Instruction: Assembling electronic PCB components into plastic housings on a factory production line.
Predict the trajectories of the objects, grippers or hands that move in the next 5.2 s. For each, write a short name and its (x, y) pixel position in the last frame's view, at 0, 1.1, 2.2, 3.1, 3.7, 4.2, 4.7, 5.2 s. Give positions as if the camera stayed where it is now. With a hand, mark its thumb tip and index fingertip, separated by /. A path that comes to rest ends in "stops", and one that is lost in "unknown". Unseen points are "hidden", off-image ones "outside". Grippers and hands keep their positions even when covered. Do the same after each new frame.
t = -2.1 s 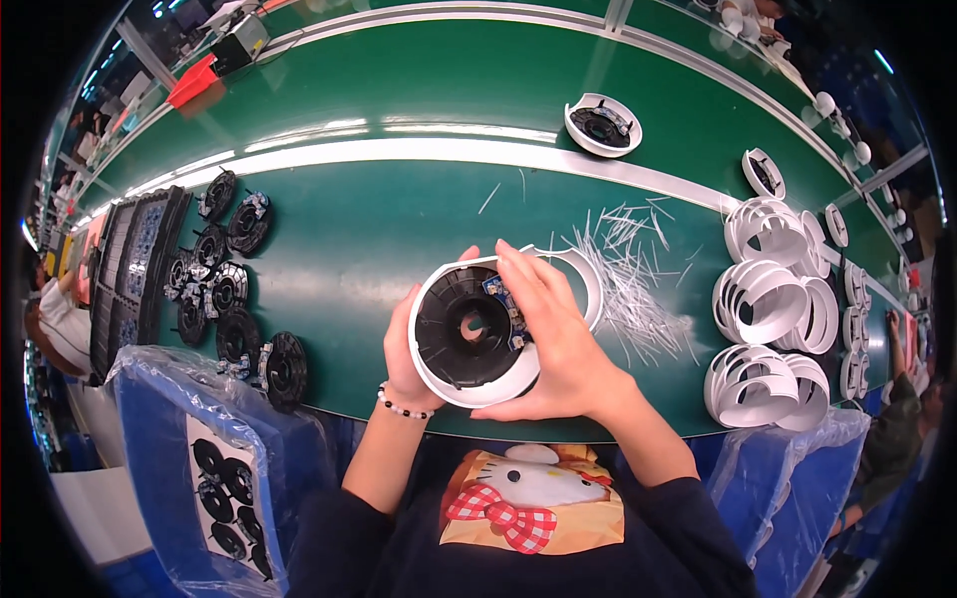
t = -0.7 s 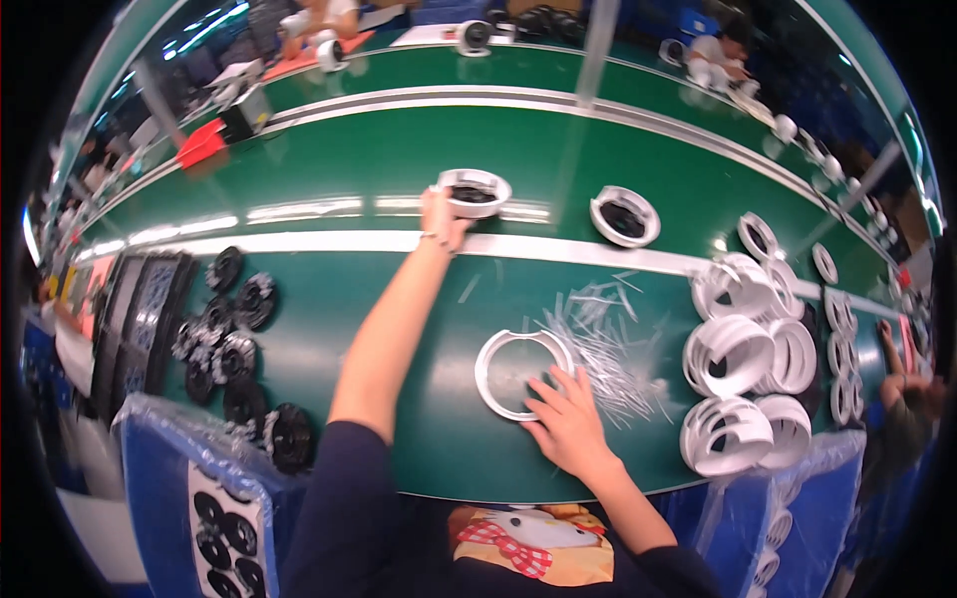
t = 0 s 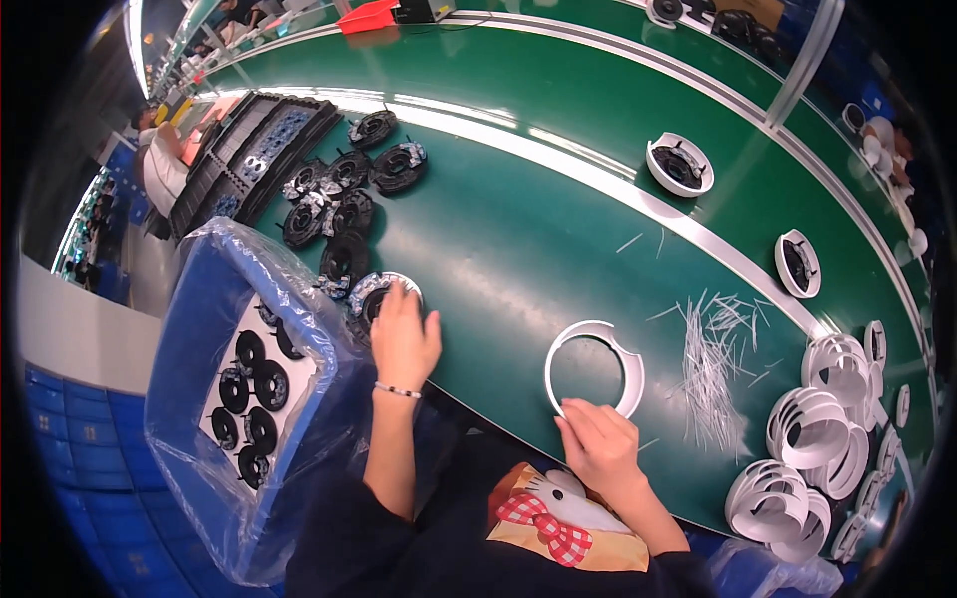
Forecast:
white plastic ring housing: (594, 374) (599, 375) (600, 353) (624, 351) (683, 190) (700, 174) stops
black round PCB module: (383, 303) (552, 278) (623, 353) (643, 351) (692, 190) (699, 174) stops
white plastic ring housing: hidden hidden hidden hidden (788, 511) (773, 504) (727, 484) (597, 417)
black round PCB module: (344, 262) (344, 262) (344, 262) (344, 262) (344, 262) (344, 262) (344, 262) (516, 263)
left hand: (434, 315)/(413, 292) (516, 268)/(513, 254) (533, 295)/(596, 305) (556, 310)/(611, 310) (621, 147)/(639, 154) (537, 119)/(529, 103) (412, 246)/(375, 226) (494, 251)/(527, 218)
right hand: (567, 420)/(571, 411) (584, 437)/(618, 352) (562, 417)/(659, 307) (566, 398)/(663, 313) (770, 511)/(792, 512) (795, 526)/(809, 515) (779, 487)/(794, 471) (632, 408)/(654, 377)

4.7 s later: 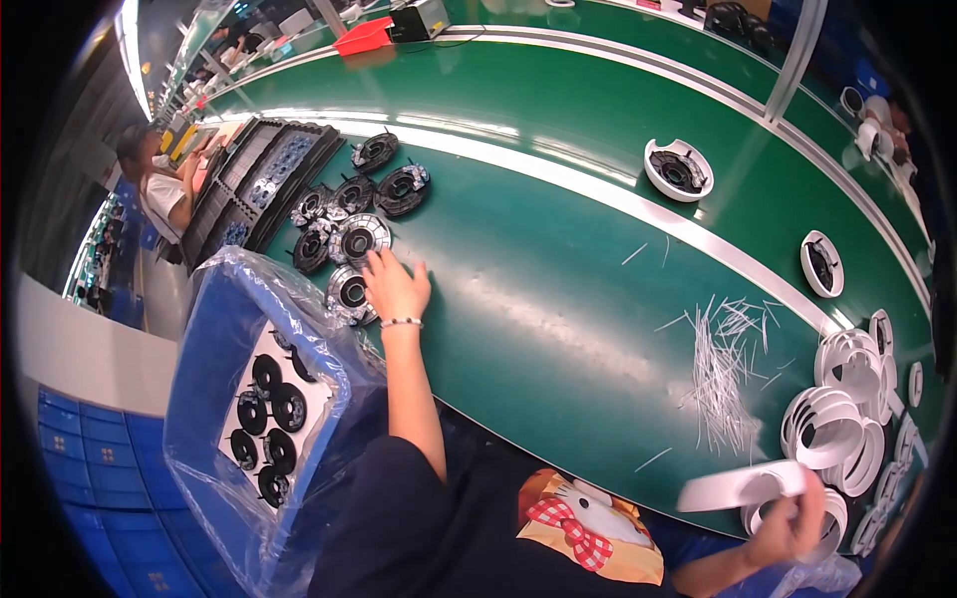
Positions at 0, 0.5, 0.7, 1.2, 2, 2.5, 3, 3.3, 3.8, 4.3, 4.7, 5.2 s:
white plastic ring housing: (742, 487) (610, 426) (610, 430) (611, 425) (646, 388) (665, 410) (737, 395) (730, 370) (672, 164) (699, 168) stops
black round PCB module: (353, 295) (524, 279) (539, 290) (554, 299) (644, 386) (675, 416) (747, 403) (731, 370) (673, 165) (698, 168) stops
white plastic ring housing: hidden hidden hidden hidden hidden hidden hidden (791, 503) (791, 503) (806, 523) (705, 429) (610, 405)
black round PCB module: (402, 188) (402, 188) (402, 188) (402, 188) (402, 188) (402, 188) (402, 188) (402, 188) (402, 188) (402, 188) (412, 184) (560, 255)
left hand: (421, 265)/(383, 247) (501, 267)/(531, 233) (538, 284)/(546, 252) (539, 282)/(521, 258) (579, 327)/(632, 332) (557, 313)/(632, 331) (628, 320)/(663, 318) (637, 318)/(679, 316) (607, 131)/(618, 136) (521, 101)/(513, 82) (413, 216)/(415, 190) (523, 263)/(544, 244)
right hand: (794, 488)/(808, 471) (644, 416)/(665, 384) (573, 471)/(609, 388) (577, 469)/(636, 387) (593, 437)/(690, 351) (572, 440)/(638, 328) (619, 394)/(715, 344) (631, 410)/(742, 346) (791, 529)/(819, 518) (828, 547)/(835, 544) (751, 441)/(762, 428) (616, 417)/(676, 361)

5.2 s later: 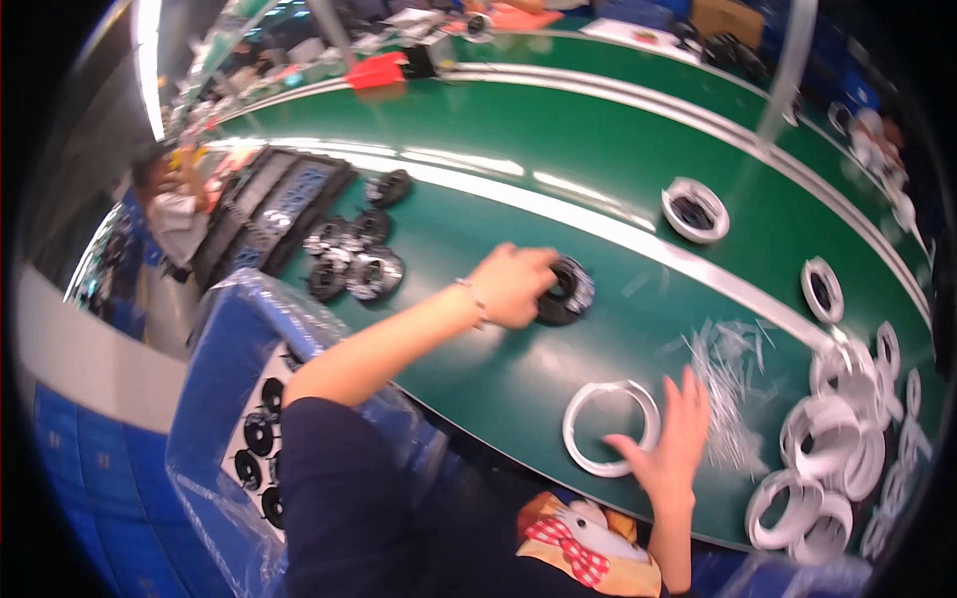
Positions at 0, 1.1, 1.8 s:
white plastic ring housing: (612, 428) (704, 375) (678, 383)
black round PCB module: (562, 290) (694, 371) (667, 381)
left hand: (526, 298)/(546, 280) (659, 357)/(699, 348) (643, 336)/(679, 341)
right hand: (618, 439)/(672, 383) (666, 412)/(752, 358) (651, 441)/(726, 342)

